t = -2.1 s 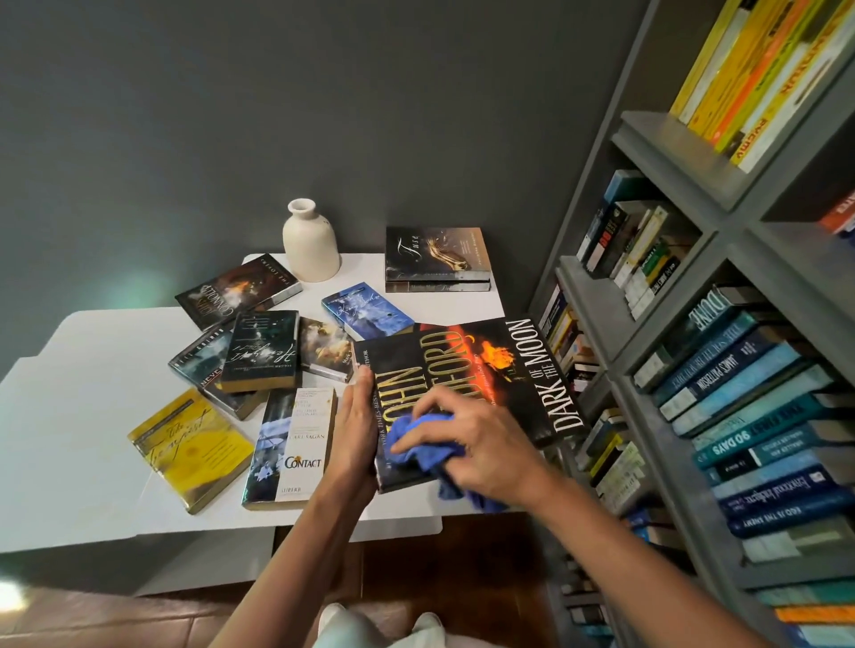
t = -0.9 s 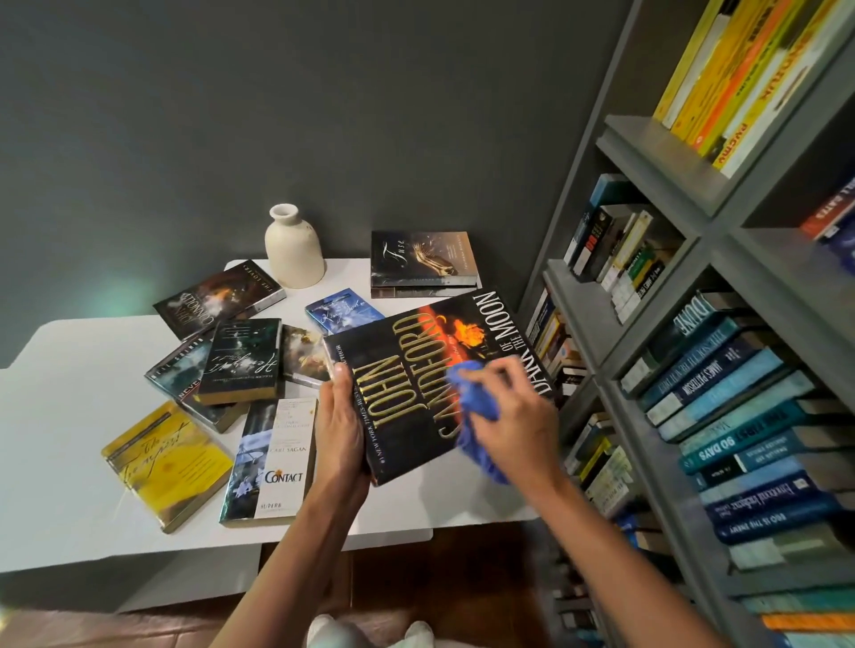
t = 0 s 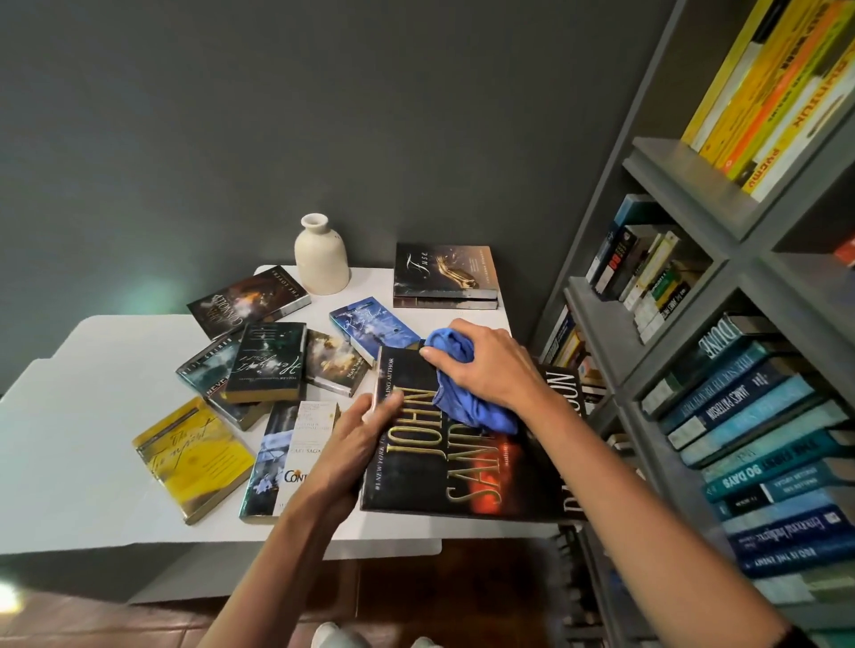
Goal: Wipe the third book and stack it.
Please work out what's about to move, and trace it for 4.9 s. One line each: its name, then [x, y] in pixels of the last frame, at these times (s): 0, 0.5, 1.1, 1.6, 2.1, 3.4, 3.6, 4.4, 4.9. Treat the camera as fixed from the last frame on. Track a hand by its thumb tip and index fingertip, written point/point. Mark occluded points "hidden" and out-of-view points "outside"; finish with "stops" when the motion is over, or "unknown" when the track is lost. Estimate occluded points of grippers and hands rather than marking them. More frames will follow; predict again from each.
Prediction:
black Dark of the Moon hardcover book: [473, 438] [469, 446] [472, 415] [463, 396] [448, 384] [432, 400] [419, 401] [400, 380] [411, 381]
blue cleaning cloth: [461, 390] [426, 395] [408, 401] [397, 462] [473, 403] [549, 426] [526, 427] [444, 431] [428, 426]
left hand: [404, 402]/[412, 399] [410, 435]/[412, 409] [397, 392]/[409, 387] [376, 393]/[408, 399] [362, 375]/[379, 371] [371, 349]/[392, 371] [385, 384]/[397, 380] [330, 345]/[339, 351] [342, 339]/[348, 341]
right hand: [422, 348]/[452, 351] [418, 379]/[396, 353] [401, 393]/[392, 359] [383, 449]/[379, 414] [466, 382]/[472, 353] [517, 430]/[507, 385] [527, 435]/[490, 394] [433, 424]/[442, 414] [411, 421]/[422, 413]

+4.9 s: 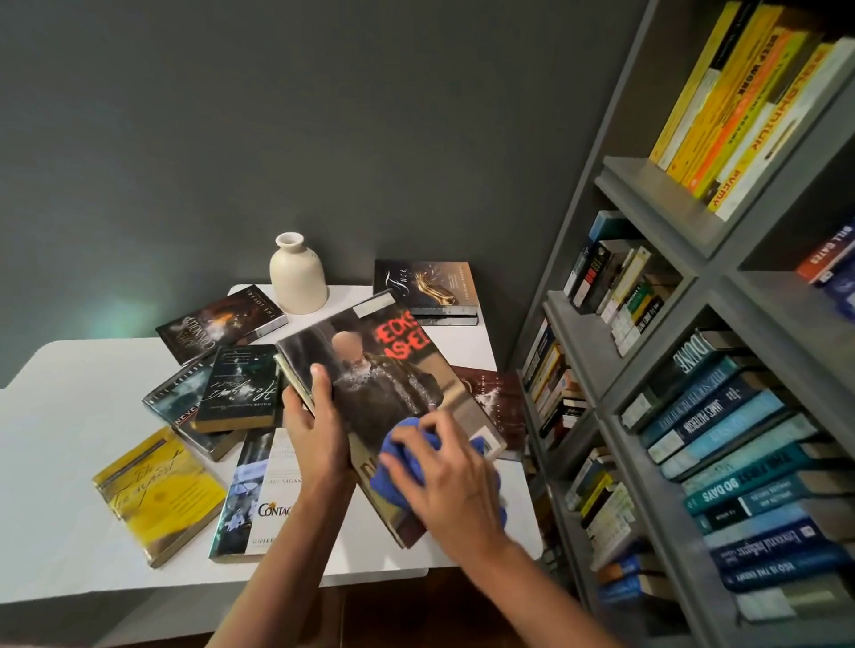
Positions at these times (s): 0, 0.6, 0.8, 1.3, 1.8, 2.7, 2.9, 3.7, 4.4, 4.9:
black Dark of the Moon hardcover book: [387, 408] [394, 413] [400, 419] [403, 435] [404, 450] [415, 463] [404, 444] [372, 421] [388, 427] [392, 432]
blue cleaning cloth: [405, 457] [444, 395] [391, 419] [421, 397] [438, 372] [354, 375] [350, 435] [448, 408] [438, 400] [473, 413]
left hand: [314, 367]/[322, 368] [326, 364]/[329, 357] [328, 366]/[335, 361] [323, 373]/[339, 366] [313, 364]/[330, 368] [322, 369]/[373, 370] [304, 371]/[367, 378] [263, 355]/[301, 355] [282, 366]/[312, 362] [294, 352]/[330, 349]
right hand: [388, 452]/[398, 443] [440, 366]/[448, 367] [378, 410]/[387, 406] [410, 391]/[416, 386] [429, 369]/[431, 355] [342, 368]/[331, 354] [339, 442]/[321, 426] [444, 399]/[445, 392] [428, 392]/[430, 387] [469, 360]/[463, 363]

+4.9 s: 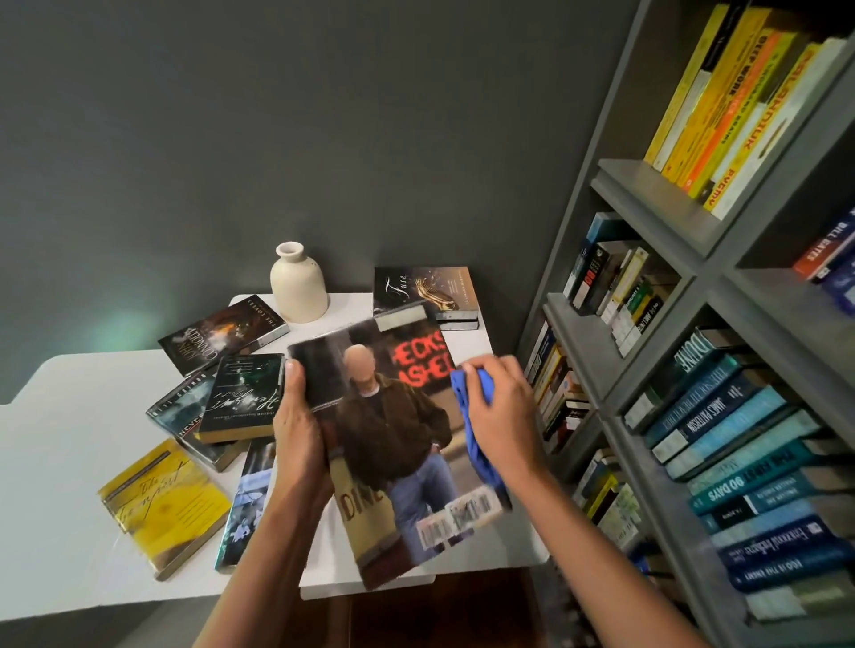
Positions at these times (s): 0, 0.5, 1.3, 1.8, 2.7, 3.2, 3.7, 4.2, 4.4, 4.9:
black Dark of the Moon hardcover book: [395, 438] [392, 434] [417, 419] [411, 418] [417, 269] [424, 278] [424, 281] [424, 280] stops
blue cleaning cloth: [476, 417] [511, 464] [458, 439] [540, 432] [490, 307] [495, 297] [493, 326] stops
left hand: [297, 360]/[332, 357] [280, 358]/[315, 367] [351, 405]/[379, 399] [348, 414]/[364, 405] [374, 291]/[376, 281] [391, 287]/[384, 284] [395, 316]/[383, 273] [381, 309]/[377, 271] [386, 314]/[379, 275] [386, 315]/[380, 270]
right hand: [471, 365]/[465, 368] [448, 449]/[440, 430] [419, 478]/[433, 424] [507, 388]/[527, 392] [465, 269]/[477, 287] [488, 271]/[493, 281] [468, 313]/[488, 303] [468, 313]/[485, 310] [473, 312]/[487, 313] [479, 314]/[490, 313]

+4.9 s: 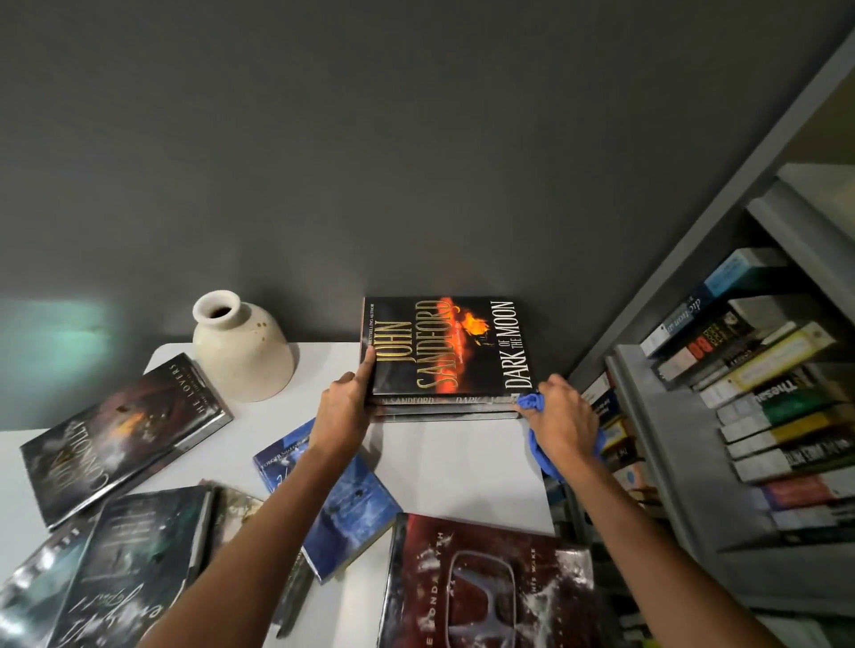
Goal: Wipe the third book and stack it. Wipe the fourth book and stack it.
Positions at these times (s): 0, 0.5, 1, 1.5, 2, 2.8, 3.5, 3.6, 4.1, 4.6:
blue cleaning cloth: [542, 438] [539, 438] [540, 438] [535, 443] [539, 441] [325, 473] [490, 596] [546, 630] outside outside
left hand: [375, 404]/[364, 336] [379, 420]/[367, 386] [374, 418]/[367, 389] [371, 409]/[363, 395] [372, 405]/[361, 403] [101, 449]/[108, 445] [332, 552]/[323, 543] [366, 577]/[356, 565] [380, 563]/[391, 604] [389, 550]/[429, 611]
right hand: [519, 405]/[537, 405] [509, 412]/[537, 402] [509, 407]/[540, 409] [505, 408]/[529, 415] [509, 406]/[542, 427] [275, 450]/[302, 447] [430, 552]/[460, 534] [487, 574]/[519, 569] outside outside

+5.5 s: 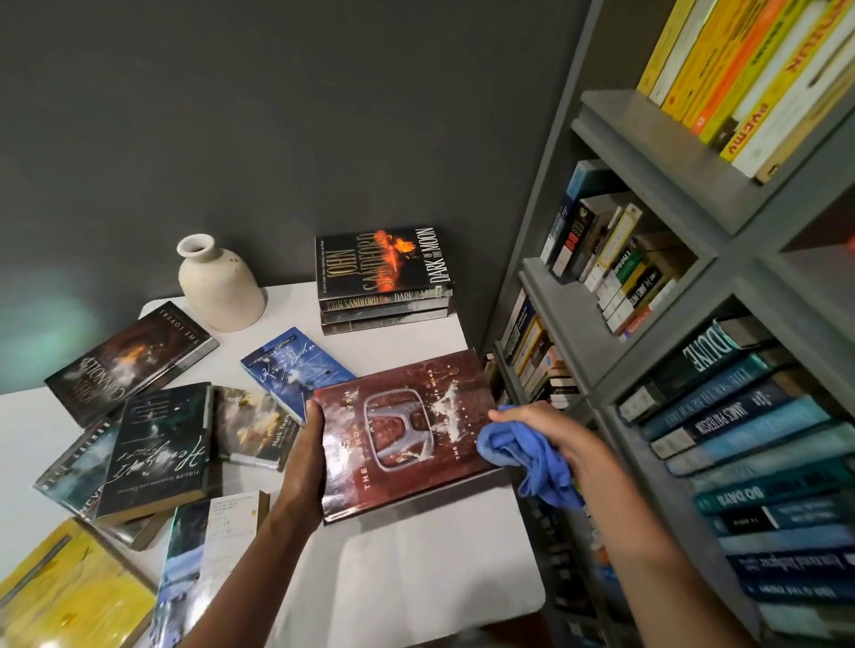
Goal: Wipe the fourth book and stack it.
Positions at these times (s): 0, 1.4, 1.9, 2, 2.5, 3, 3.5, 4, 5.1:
blue cleaning cloth: [529, 457] [456, 417] [450, 390] [404, 403] [406, 424] [468, 385] [467, 364] [393, 369] [424, 388]
dark red The Honda Myth book: [406, 432] [402, 397] [402, 395] [406, 391] [406, 390] [408, 401] [409, 405] [424, 399] [416, 392]
left hand: [315, 394]/[351, 407] [287, 371]/[311, 380] [294, 372]/[325, 378] [298, 363]/[330, 375] [284, 362]/[318, 370] [304, 366]/[337, 381] [303, 366]/[339, 381] [317, 360]/[352, 369] [309, 346]/[341, 362]
right hand: [485, 414]/[488, 416] [453, 439]/[444, 394] [444, 407]/[442, 380] [400, 421]/[393, 390] [409, 448]/[390, 415] [467, 387]/[466, 356] [464, 363]/[465, 337] [378, 371]/[377, 346] [417, 390]/[396, 358]

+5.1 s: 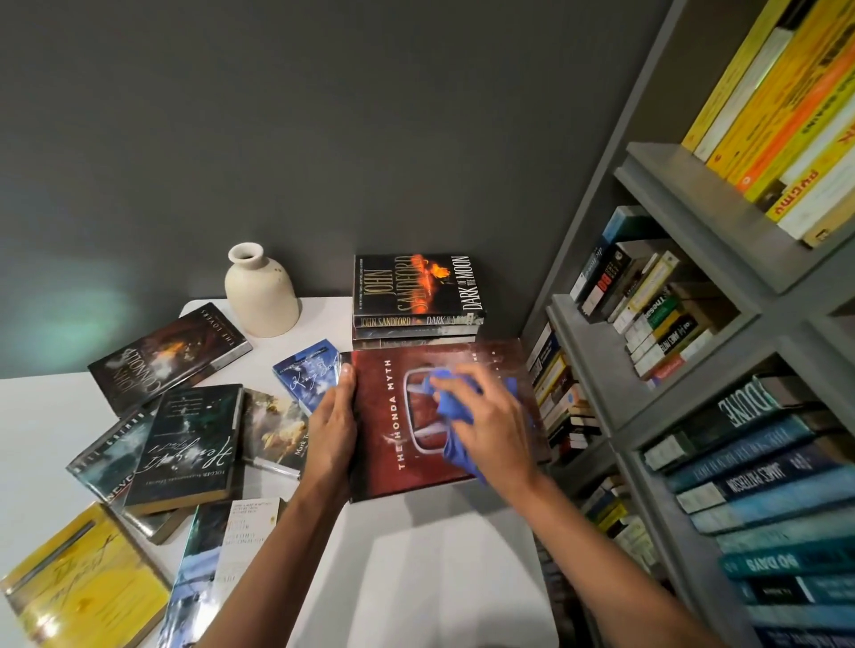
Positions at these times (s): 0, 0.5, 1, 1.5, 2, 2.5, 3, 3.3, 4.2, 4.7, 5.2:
blue cleaning cloth: [457, 414] [441, 423] [404, 480] [369, 401] [479, 356] [496, 380] [524, 370] [494, 374] [511, 355] [518, 333] [506, 361]
dark red The Honda Myth book: [444, 417] [439, 409] [447, 407] [443, 405] [437, 402] [426, 382] [424, 379] [420, 392] [410, 389] [420, 396] [413, 404]
left hand: [351, 361]/[376, 379] [338, 363]/[367, 375] [336, 369]/[365, 382] unknown
right hand: [450, 415]/[433, 381] [431, 428]/[414, 406] [386, 490]/[364, 473] [358, 392]/[346, 376] [479, 340]/[478, 316] [495, 366]/[507, 345] [512, 343]/[535, 332] [486, 354]/[495, 342] [502, 361]/[499, 332] [484, 341]/[505, 300] [477, 391]/[469, 338]

